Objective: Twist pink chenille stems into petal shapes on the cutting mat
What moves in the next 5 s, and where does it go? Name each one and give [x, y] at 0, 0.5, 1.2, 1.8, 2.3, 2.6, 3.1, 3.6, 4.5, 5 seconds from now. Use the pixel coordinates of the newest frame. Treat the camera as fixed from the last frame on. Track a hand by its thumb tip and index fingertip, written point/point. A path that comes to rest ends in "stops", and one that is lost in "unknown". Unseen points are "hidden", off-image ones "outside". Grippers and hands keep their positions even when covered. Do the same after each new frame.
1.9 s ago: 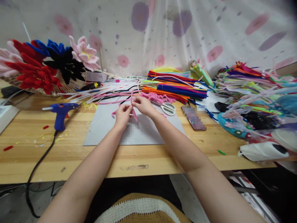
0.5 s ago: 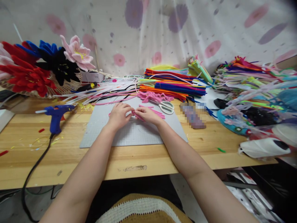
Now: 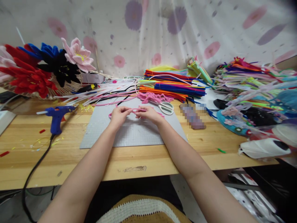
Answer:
pink chenille stem: [134, 110] [130, 110] [133, 113] [133, 113] [134, 114] [129, 113] [128, 115] [130, 113] [129, 113] [128, 113]
right hand: [134, 114]/[135, 115] [132, 113]/[132, 115] [135, 106]/[139, 110] [135, 108]/[137, 110] [137, 109]/[135, 109] [131, 111]/[131, 114] [128, 112]/[127, 114] [133, 113]/[131, 115] [129, 112]/[129, 115] [127, 115]/[128, 118]

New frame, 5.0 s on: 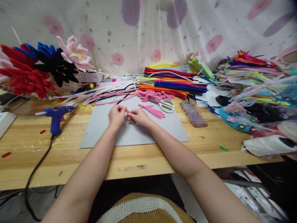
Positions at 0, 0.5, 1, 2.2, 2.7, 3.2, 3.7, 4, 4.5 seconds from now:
pink chenille stem: [127, 112] [127, 111] [130, 111] [137, 112] [135, 114] [134, 113] [134, 114] [133, 114] [131, 114]
left hand: [127, 107]/[126, 110] [125, 104]/[124, 108] [135, 110]/[135, 112] [138, 116]/[141, 118] [136, 111]/[139, 113] [136, 109]/[138, 110] [138, 110]/[138, 112] [137, 108]/[137, 112] [136, 109]/[134, 110]
right hand: [127, 114]/[127, 117] [128, 114]/[128, 116] [133, 109]/[133, 110] [137, 104]/[135, 105] [136, 106]/[136, 107] [135, 104]/[133, 105] [135, 104]/[134, 104] [133, 105]/[133, 106] [167, 107]/[167, 104]

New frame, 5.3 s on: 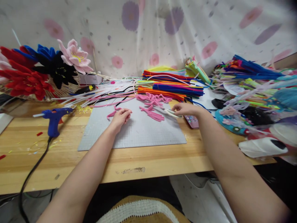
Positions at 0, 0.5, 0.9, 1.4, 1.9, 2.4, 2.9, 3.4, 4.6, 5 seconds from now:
pink chenille stem: [127, 115] [127, 116] [129, 119] [129, 121] [128, 121] [127, 122] [126, 123] [126, 123] [129, 120] [125, 117]
white-handled scissors: [170, 113] [178, 110] [144, 113] [141, 116] [141, 117] [140, 118] [140, 118] [141, 119] [141, 117] [159, 106]
left hand: [132, 111]/[132, 113] [133, 111]/[132, 113] [134, 115]/[135, 114] [135, 116]/[136, 116] [136, 117]/[137, 117] [135, 118]/[135, 119] [134, 119]/[134, 120] [133, 120]/[135, 120] [133, 114]/[134, 114] [130, 109]/[130, 112]
right hand: [174, 114]/[173, 114] [174, 114]/[176, 112] [142, 119]/[144, 110] [138, 125]/[140, 111] [138, 124]/[140, 114] [138, 123]/[140, 115] [137, 124]/[139, 116] [137, 126]/[138, 118] [138, 123]/[140, 113] [153, 105]/[156, 107]

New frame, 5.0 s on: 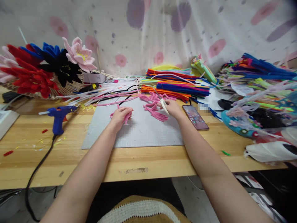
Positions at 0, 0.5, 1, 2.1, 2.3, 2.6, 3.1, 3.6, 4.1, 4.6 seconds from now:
pink chenille stem: [128, 116] [126, 116] [127, 115] [139, 115] [138, 116] [138, 117] [138, 115] stops
white-handled scissors: [163, 105] [156, 96] [166, 101] [173, 115] stops
tangle of bent pink chenille pieces: [154, 102] [148, 96] [157, 97] stops
left hand: [133, 108]/[133, 111] [131, 107]/[130, 110] [130, 106]/[129, 106] [141, 114]/[139, 113] [142, 116]/[141, 115] [141, 115]/[141, 115] [140, 115]/[138, 112] [141, 119]/[136, 114] [139, 116]/[139, 116] [136, 116]/[138, 117]
right hand: [156, 104]/[159, 107] [150, 96]/[154, 99] [162, 104]/[165, 104] [138, 105]/[142, 108] [137, 106]/[140, 109] [137, 109]/[139, 112] [136, 112]/[138, 114] [137, 108]/[142, 112] [137, 108]/[142, 112] [136, 110]/[140, 114]

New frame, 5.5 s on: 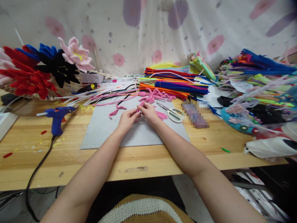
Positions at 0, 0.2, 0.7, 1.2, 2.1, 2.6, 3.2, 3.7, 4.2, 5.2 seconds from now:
pink chenille stem: [140, 109] [139, 108] [134, 108] [137, 111] [141, 111] [139, 111] stops
left hand: [141, 112]/[141, 110] [140, 112]/[141, 113] [136, 110]/[136, 110] [137, 113]/[137, 116] [141, 116]/[141, 118] [141, 113]/[139, 115] [141, 114]/[138, 118] [140, 114]/[139, 117] [140, 115]/[137, 116] [134, 108]/[134, 111]
right hand: [137, 105]/[141, 109] [135, 107]/[139, 110] [135, 112]/[136, 113] [138, 106]/[140, 108] [141, 105]/[144, 110] [140, 105]/[139, 110] [135, 110]/[138, 112] stops

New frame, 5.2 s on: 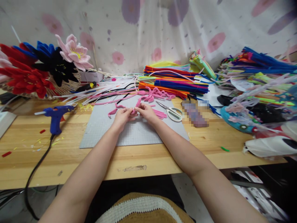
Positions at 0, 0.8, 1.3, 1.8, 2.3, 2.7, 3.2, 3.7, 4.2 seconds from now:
left hand: [133, 107]/[133, 110] [134, 109]/[132, 109] [137, 115]/[135, 115] [136, 112]/[134, 114] [138, 114]/[137, 116] [139, 113]/[138, 115] [140, 112]/[138, 116] [139, 110]/[138, 114] [133, 106]/[130, 109]

